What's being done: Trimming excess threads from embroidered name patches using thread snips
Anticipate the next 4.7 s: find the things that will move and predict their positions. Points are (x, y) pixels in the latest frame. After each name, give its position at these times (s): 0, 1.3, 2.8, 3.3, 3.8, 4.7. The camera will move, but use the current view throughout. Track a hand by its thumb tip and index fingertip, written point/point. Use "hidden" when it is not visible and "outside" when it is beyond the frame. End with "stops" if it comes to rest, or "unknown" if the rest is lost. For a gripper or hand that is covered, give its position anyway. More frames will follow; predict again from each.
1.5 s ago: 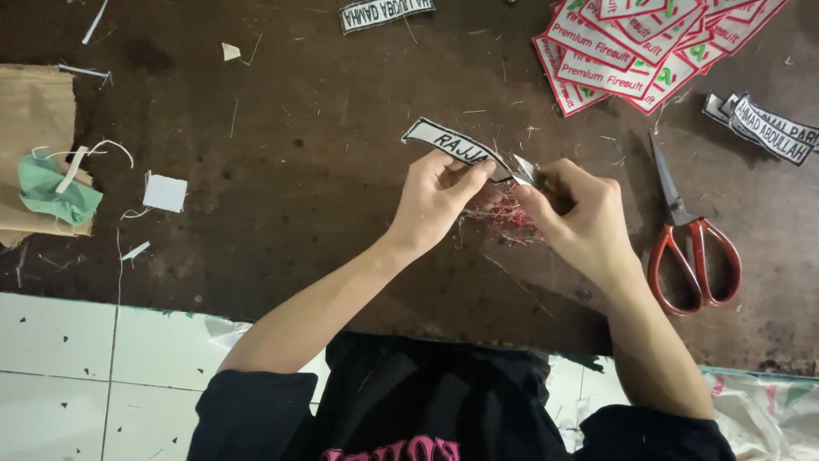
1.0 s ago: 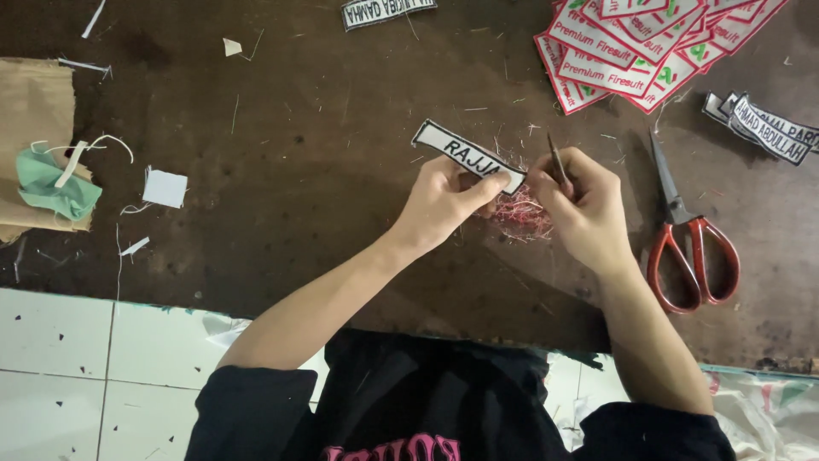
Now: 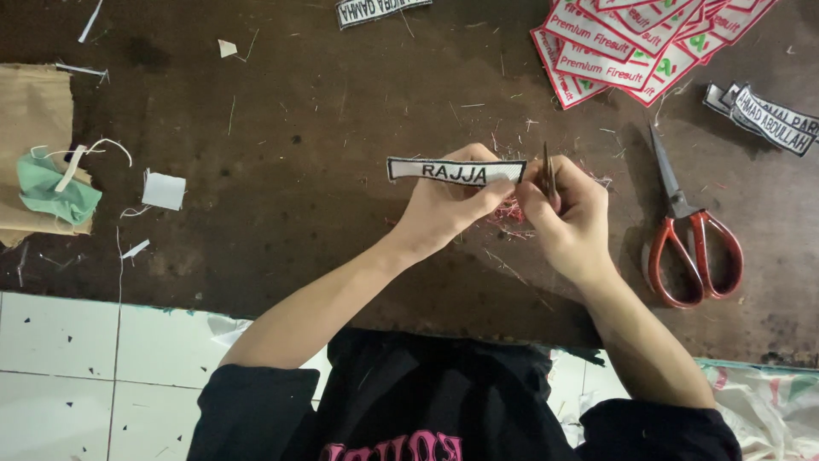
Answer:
white RAJJA name patch: (456, 172) (446, 155) (452, 159) (779, 90) (778, 115) (778, 115)
white AHMAD ABDULLAH name patch: (383, 8) (383, 8) (383, 8) (383, 8) outside (515, 174)
small metal thread snips: (550, 178) (513, 191) (561, 175) (703, 169) outside (581, 149)
left hand: (514, 190)/(508, 188) (497, 170)/(503, 158) (503, 180)/(510, 179) (478, 157)/(484, 148) (387, 5)/outside (507, 140)/(506, 155)
right hand: (522, 186)/(523, 185) (493, 196)/(503, 204) (535, 183)/(530, 177) outside/(813, 139) (804, 149)/(810, 139) (551, 151)/(552, 166)

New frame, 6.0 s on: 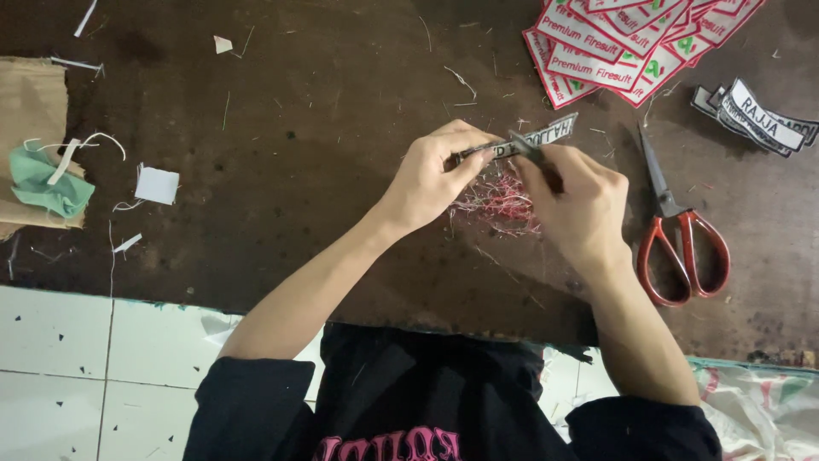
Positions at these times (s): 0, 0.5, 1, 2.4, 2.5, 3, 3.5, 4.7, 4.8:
white AHMAD ABDULLAH name patch: (516, 143) (527, 146) (517, 127) (510, 140) (511, 139) (507, 137) (496, 138) (481, 155) (478, 158)
small metal thread snips: (539, 159) (610, 129) (615, 129) (549, 165) (530, 175) (514, 205) (534, 162) (523, 165) (520, 165)
left hand: (490, 153)/(501, 142) (486, 160)/(513, 112) (474, 131)/(501, 122) (479, 150)/(492, 137) (487, 162)/(496, 147) (473, 146)/(483, 140) (478, 142)/(488, 140) (482, 145)/(493, 160) (482, 146)/(491, 166)
right hand: (527, 155)/(539, 154) (560, 140)/(551, 130) (588, 131)/(603, 107) (519, 159)/(539, 139) (516, 161)/(525, 147) (507, 197)/(503, 176) (519, 169)/(545, 146) (510, 175)/(536, 157) (509, 177)/(534, 156)

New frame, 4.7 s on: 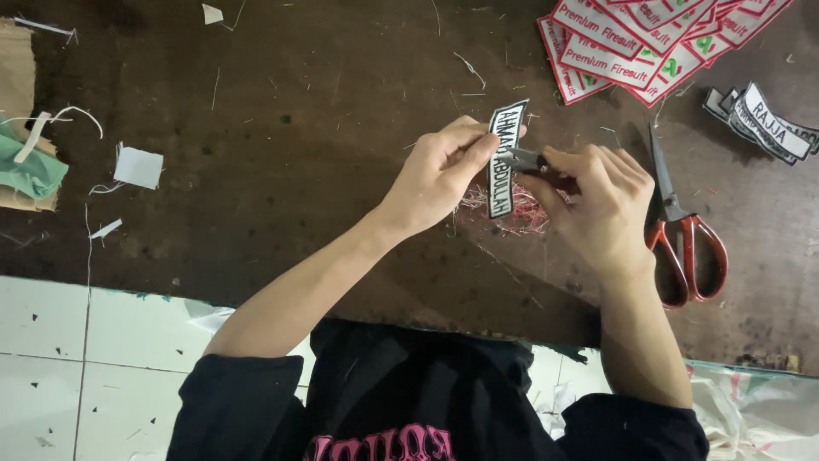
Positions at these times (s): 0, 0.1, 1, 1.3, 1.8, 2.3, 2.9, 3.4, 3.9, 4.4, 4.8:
small metal thread snips: (536, 165) (533, 166) (547, 157) (538, 157) (539, 161) (541, 159) (547, 152) (541, 153) (546, 146) (536, 160) (547, 147)
left hand: (498, 144)/(507, 160) (498, 145)/(504, 166) (502, 157)/(511, 138) (500, 160)/(507, 144) (497, 156)/(506, 140) (498, 156)/(512, 130) (495, 157)/(512, 134) (501, 159)/(516, 135) (508, 166)/(523, 145) (505, 157)/(513, 139) (499, 153)/(515, 125)
right hand: (521, 175)/(551, 158) (520, 177)/(549, 157) (526, 172)/(564, 149) (522, 174)/(555, 155) (531, 173)/(556, 152) (534, 167)/(555, 153) (537, 162)/(565, 148) (529, 166)/(558, 147) (562, 161)/(551, 158) (525, 165)/(550, 152) (538, 159)/(569, 151)

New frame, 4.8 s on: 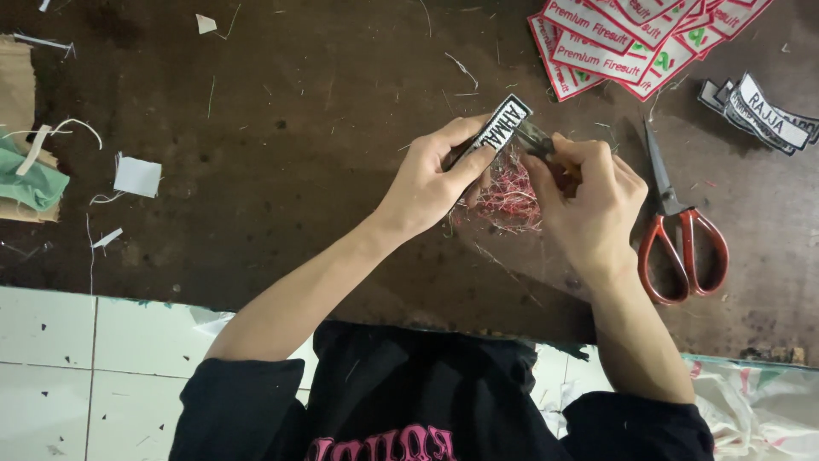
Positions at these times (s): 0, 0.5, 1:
left hand: (490, 152)/(506, 124) (495, 156)/(513, 135) (497, 155)/(515, 149)

